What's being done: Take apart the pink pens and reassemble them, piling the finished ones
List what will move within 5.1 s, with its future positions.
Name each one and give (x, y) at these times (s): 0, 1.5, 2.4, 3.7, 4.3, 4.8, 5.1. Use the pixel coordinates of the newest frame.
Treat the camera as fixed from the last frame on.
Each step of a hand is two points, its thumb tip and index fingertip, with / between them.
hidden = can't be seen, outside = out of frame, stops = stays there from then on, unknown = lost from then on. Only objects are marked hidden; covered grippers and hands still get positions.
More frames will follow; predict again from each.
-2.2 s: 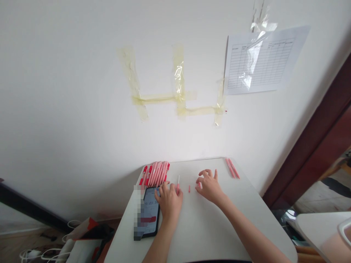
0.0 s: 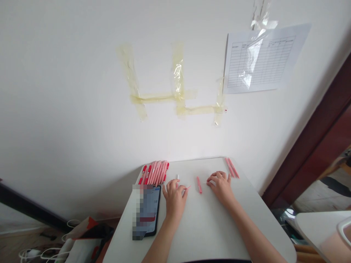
left hand: (185, 190)/(186, 190) (189, 191)/(191, 190) (191, 192)/(193, 191) (191, 192)/(193, 191) (191, 192)/(192, 191) (187, 191)/(189, 190) (187, 191)/(189, 191)
right hand: (209, 182)/(208, 182) (202, 186)/(200, 186) (199, 188)/(198, 189) (200, 189)/(198, 189) (199, 189)/(196, 189) (207, 185)/(197, 183) (203, 186)/(199, 186)

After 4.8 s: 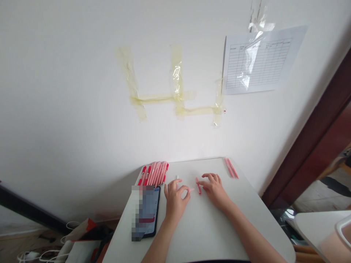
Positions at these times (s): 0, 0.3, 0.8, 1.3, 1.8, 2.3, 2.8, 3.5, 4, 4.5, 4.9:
pink pen barrel: (199, 186) (199, 190) (199, 187) (197, 188) (197, 189) (196, 190) (196, 191) (202, 180) (205, 177) stops
left hand: (187, 192)/(189, 191) (186, 192)/(188, 191) (185, 191)/(187, 190) (186, 191)/(188, 190) (189, 192)/(189, 191) (190, 194)/(190, 192) (190, 194)/(189, 189) (188, 192)/(186, 187) (185, 190)/(185, 187) (178, 190)/(178, 185) (178, 190)/(178, 186)
right hand: (207, 186)/(196, 183) (203, 187)/(199, 186) (203, 185)/(201, 185) (201, 187)/(199, 187) (201, 187)/(198, 187) (201, 187)/(198, 188) (200, 189)/(198, 189) (203, 181)/(202, 180) (206, 178)/(204, 177) stops

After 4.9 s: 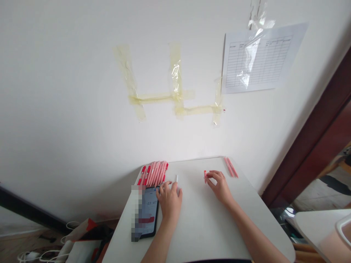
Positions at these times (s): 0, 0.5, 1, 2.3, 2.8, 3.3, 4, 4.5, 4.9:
pink pen barrel: (206, 177) (206, 177) (206, 176) (202, 179) (201, 180) (199, 182) (196, 185) stops
pink pen grip with white refill: (177, 181) (177, 183) (178, 185) (186, 184) (186, 185) (187, 187) (188, 188) stops
left hand: (178, 190)/(177, 185) (178, 190)/(176, 185) (175, 188)/(174, 188) (182, 187)/(183, 185) (182, 187)/(184, 186) (184, 188)/(186, 187) stops
right hand: (206, 178)/(205, 178) (206, 178)/(205, 178) (206, 178)/(206, 177) (206, 179)/(202, 178) (205, 179)/(201, 178) (203, 182)/(198, 180) (201, 183)/(196, 183) stops

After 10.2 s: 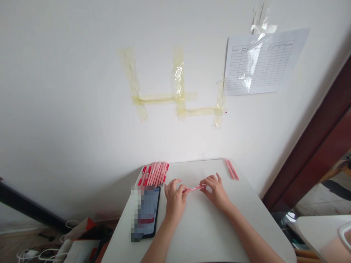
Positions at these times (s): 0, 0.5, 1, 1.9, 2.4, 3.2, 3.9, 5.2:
pink pen barrel: (197, 188) (197, 188) (198, 185) (198, 187) (198, 188) (198, 186) (200, 186) (215, 183)
pink pen grip with white refill: (186, 190) (186, 190) (186, 188) (186, 190) (186, 191) (186, 190) (186, 189) (208, 194)
right hand: (203, 188)/(200, 186) (201, 189)/(200, 187) (205, 183)/(203, 181) (204, 186)/(204, 186) (203, 185)/(205, 189) (203, 186)/(203, 185) (202, 186)/(204, 186) (221, 171)/(216, 177)

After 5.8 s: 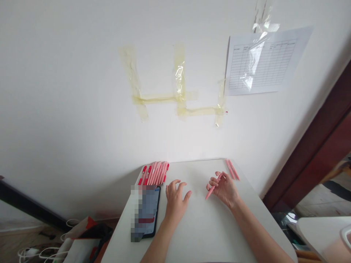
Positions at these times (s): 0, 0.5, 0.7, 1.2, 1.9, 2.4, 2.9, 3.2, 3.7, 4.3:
pink pen barrel: (215, 183) (215, 184) (215, 184) (214, 185) (214, 183) (217, 175) hidden hidden hidden hidden
pink pen grip with white refill: (208, 194) (208, 195) (208, 195) (208, 196) (208, 194) (218, 188) hidden hidden hidden hidden
right hand: (221, 172)/(218, 177) (220, 172)/(219, 176) (220, 172)/(219, 176) (219, 173)/(218, 177) (214, 177)/(212, 170) (212, 171)/(216, 168) (224, 169)/(219, 167) (225, 169)/(219, 163) (227, 167)/(222, 165) (219, 167)/(216, 164)

